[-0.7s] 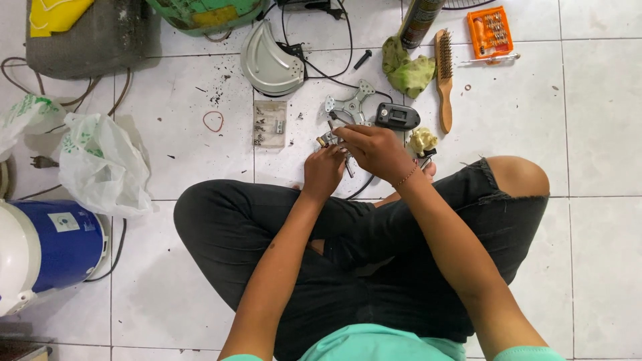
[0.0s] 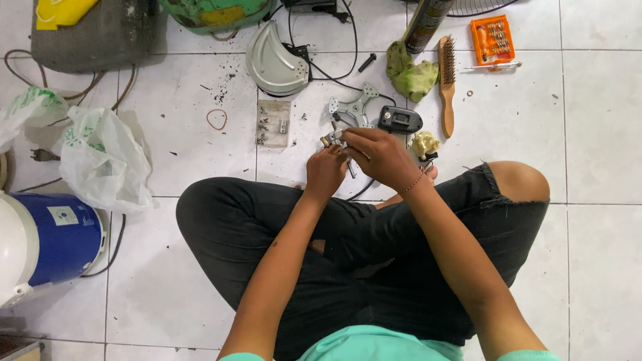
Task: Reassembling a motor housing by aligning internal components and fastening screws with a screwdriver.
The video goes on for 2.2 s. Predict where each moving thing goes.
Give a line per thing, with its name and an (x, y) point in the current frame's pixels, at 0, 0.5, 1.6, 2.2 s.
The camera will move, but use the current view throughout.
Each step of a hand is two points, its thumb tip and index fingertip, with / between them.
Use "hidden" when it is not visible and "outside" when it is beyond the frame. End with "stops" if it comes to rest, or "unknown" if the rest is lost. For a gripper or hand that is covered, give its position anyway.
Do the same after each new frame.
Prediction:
left hand: (345, 157)/(350, 155) (347, 158)/(349, 152) (349, 160)/(340, 127) (349, 161)/(341, 126)
right hand: (347, 147)/(342, 136) (354, 145)/(351, 132) (350, 141)/(358, 133) (352, 139)/(366, 138)

